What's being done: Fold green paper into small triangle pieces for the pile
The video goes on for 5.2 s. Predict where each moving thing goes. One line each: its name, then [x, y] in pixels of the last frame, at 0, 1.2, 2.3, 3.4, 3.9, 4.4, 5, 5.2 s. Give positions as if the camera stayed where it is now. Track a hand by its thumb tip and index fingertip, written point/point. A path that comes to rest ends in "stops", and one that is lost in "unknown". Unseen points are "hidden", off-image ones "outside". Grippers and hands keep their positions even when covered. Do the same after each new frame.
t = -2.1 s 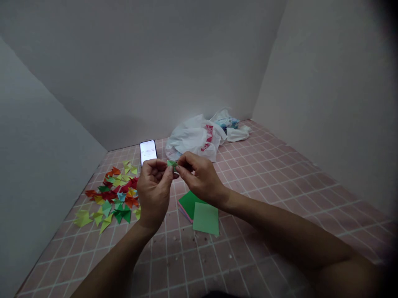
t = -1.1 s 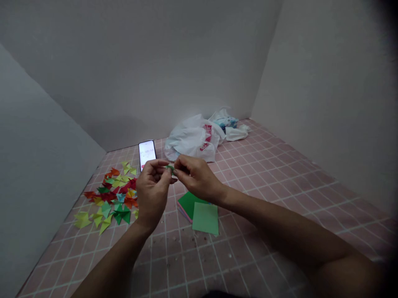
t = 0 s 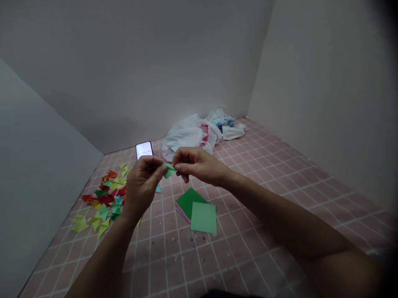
small folded light green paper: [169, 171] [163, 165] [168, 171] [175, 173] [174, 176] [169, 169] [168, 166] [166, 166]
left hand: [167, 167]/[162, 165] [160, 167]/[158, 168] [169, 168]/[161, 158] [176, 169]/[173, 175] [176, 170]/[172, 175] [167, 172]/[165, 173] [167, 170]/[166, 170] [168, 167]/[165, 160]
right hand: [175, 169]/[176, 169] [177, 158]/[183, 164] [172, 170]/[175, 170] [175, 173]/[183, 175] [173, 175]/[179, 177] [170, 172]/[176, 174] [168, 170]/[169, 162] [167, 171]/[172, 170]

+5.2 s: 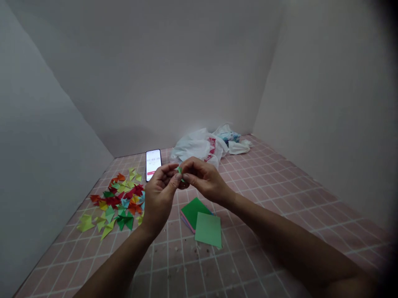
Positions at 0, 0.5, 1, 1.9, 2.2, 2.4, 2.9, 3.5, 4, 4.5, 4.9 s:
small folded light green paper: [180, 172] [184, 174] [181, 173] [189, 181] [183, 189] [180, 194] [179, 197] [184, 199] stops
left hand: [182, 173]/[179, 167] [180, 173]/[180, 169] [181, 173]/[179, 172] [189, 181]/[188, 180] [185, 189]/[182, 187] [182, 194]/[179, 191] [180, 198]/[177, 193] [184, 196]/[177, 191] stops
right hand: [181, 177]/[185, 176] [180, 179]/[182, 173] [184, 173]/[182, 175] [189, 182]/[188, 186] [185, 190]/[183, 195] [184, 194]/[182, 198] [183, 197]/[184, 200] [185, 195]/[188, 199] stops

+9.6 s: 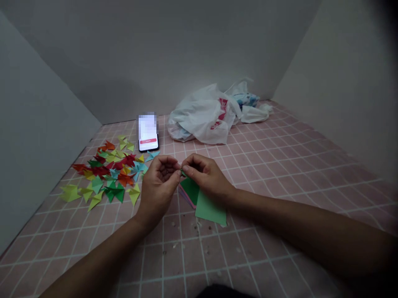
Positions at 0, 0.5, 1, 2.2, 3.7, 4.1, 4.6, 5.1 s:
left hand: [183, 170]/[175, 163] [184, 170]/[174, 163] [183, 170]/[176, 165] [180, 168]/[177, 162] [178, 165]/[178, 162] [184, 168]/[174, 161] [177, 163]/[179, 162] [180, 165]/[179, 167]
right hand: [181, 168]/[185, 172] [182, 168]/[187, 173] [185, 169]/[187, 175] [182, 164]/[187, 169] [185, 171]/[185, 176] [187, 171]/[188, 175] [184, 169]/[186, 172] [183, 171]/[183, 163]

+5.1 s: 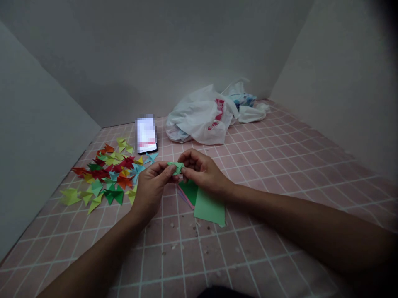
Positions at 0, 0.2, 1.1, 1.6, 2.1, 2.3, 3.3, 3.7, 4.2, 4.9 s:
right hand: [181, 172]/[181, 164] [181, 170]/[180, 164] [184, 170]/[184, 175] [184, 170]/[180, 174] [188, 170]/[183, 174] [187, 173]/[182, 178] [188, 172]/[182, 176] [187, 166]/[186, 166] [179, 168]/[184, 173] [180, 171]/[183, 176]

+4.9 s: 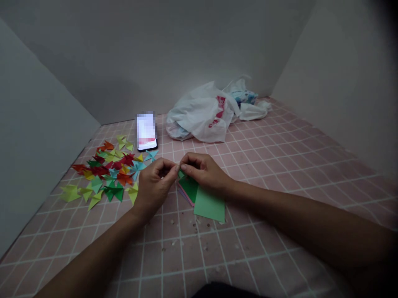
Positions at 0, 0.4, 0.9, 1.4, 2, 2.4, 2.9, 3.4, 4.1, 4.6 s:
small folded light green paper: [180, 171] [178, 171] [179, 163] [181, 167] [178, 166] [179, 167] [178, 169] [180, 172] [178, 168] [184, 170]
left hand: [179, 166]/[177, 171] [175, 164]/[173, 169] [176, 165]/[174, 152] [177, 166]/[178, 167] [177, 166]/[173, 164] [176, 165]/[175, 165] [174, 163]/[173, 169] [178, 165]/[175, 172] [171, 161]/[174, 165] [182, 172]/[184, 168]
right hand: [180, 168]/[183, 173] [180, 169]/[184, 172] [182, 162]/[187, 165] [182, 162]/[184, 169] [182, 166]/[185, 169] [181, 165]/[183, 162] [179, 166]/[185, 169] [181, 164]/[185, 171] [179, 163]/[186, 166] [178, 169]/[181, 174]

